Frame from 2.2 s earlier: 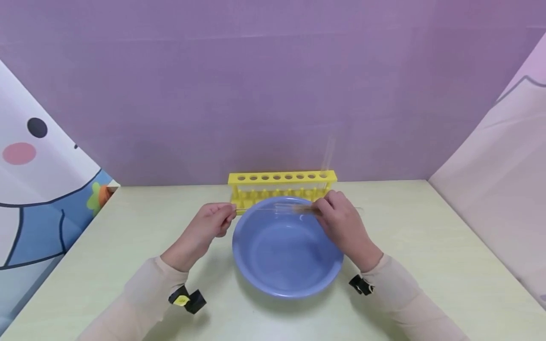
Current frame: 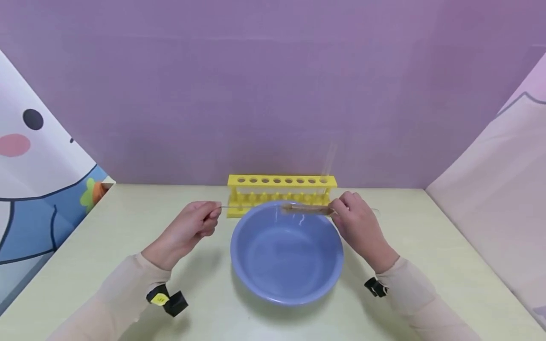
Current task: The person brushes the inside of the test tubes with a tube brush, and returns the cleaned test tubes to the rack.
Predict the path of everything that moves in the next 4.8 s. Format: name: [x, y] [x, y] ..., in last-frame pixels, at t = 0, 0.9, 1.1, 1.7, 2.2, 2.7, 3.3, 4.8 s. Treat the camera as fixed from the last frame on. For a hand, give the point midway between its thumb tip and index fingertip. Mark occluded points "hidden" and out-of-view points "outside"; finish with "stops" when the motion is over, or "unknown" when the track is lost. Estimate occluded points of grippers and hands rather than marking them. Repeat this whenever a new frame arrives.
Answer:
wire-handled tube brush: [282, 208] [271, 205] [268, 206] [266, 207] [258, 201] [251, 198] [253, 199] [268, 210]
left hand: [214, 212] [198, 212] [195, 214] [194, 211] [184, 208] [177, 207] [179, 210] [199, 206]

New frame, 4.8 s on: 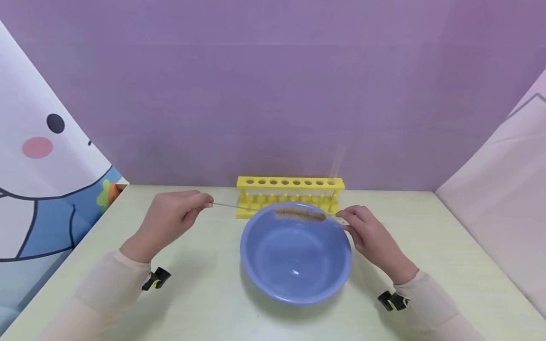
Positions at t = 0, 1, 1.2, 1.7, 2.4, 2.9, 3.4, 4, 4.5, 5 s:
wire-handled tube brush: [276, 211] [288, 215] [290, 214] [297, 216] [300, 217] [307, 218] [314, 221] [321, 221] stops
clear glass test tube: [341, 222] [341, 224] [341, 224] [339, 224] [338, 224] [336, 224] [333, 224] [330, 224] stops
left hand: [209, 207] [225, 210] [225, 209] [233, 212] [237, 210] [245, 210] [256, 214] [270, 219] [277, 227] [276, 224]
right hand: [340, 224] [336, 226] [336, 226] [333, 228] [330, 227] [327, 227] [326, 226] [322, 225] stops

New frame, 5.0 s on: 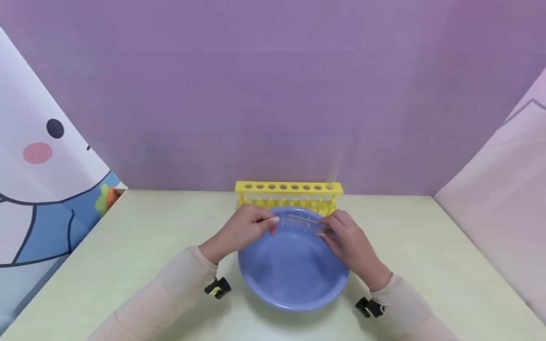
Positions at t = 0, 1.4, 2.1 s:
wire-handled tube brush: [320, 224] [311, 223] [304, 223]
left hand: [274, 228] [250, 220] [240, 217]
right hand: [317, 231] [326, 232] [332, 233]

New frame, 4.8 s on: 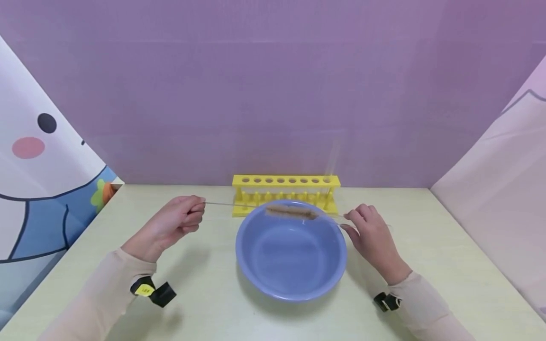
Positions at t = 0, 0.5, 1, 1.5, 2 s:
wire-handled tube brush: [269, 209] [258, 206] [258, 208] [261, 210] [266, 208]
left hand: [196, 208] [183, 204] [184, 205] [189, 206] [196, 207]

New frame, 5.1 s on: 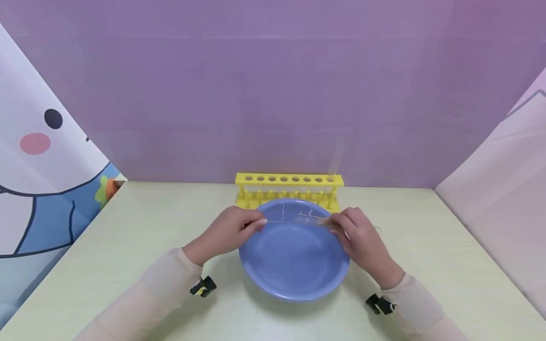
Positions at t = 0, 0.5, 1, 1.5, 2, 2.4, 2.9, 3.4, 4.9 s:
left hand: [261, 229] [269, 232] [276, 230] [275, 224] [272, 222] [270, 225] [264, 226] [257, 226] [248, 216]

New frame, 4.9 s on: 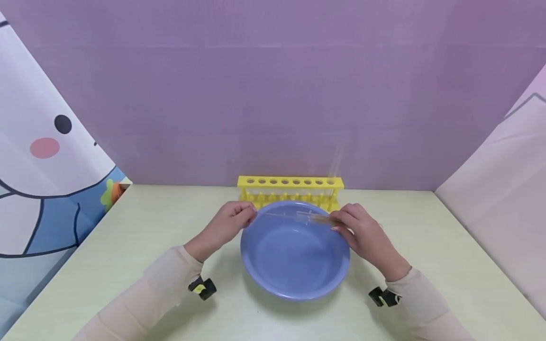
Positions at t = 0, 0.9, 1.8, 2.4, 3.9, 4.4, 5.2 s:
wire-handled tube brush: [312, 218] [306, 216] [300, 216] [293, 216] [285, 217] [281, 216] [264, 224]
clear glass test tube: [338, 220] [341, 220] [344, 222] [347, 223] [356, 225] [359, 227] [358, 199]
left hand: [250, 217] [243, 214] [234, 214] [229, 213] [220, 215] [216, 211] [207, 211]
right hand: [331, 225] [335, 226] [340, 227] [343, 227] [351, 227] [352, 228] [351, 200]

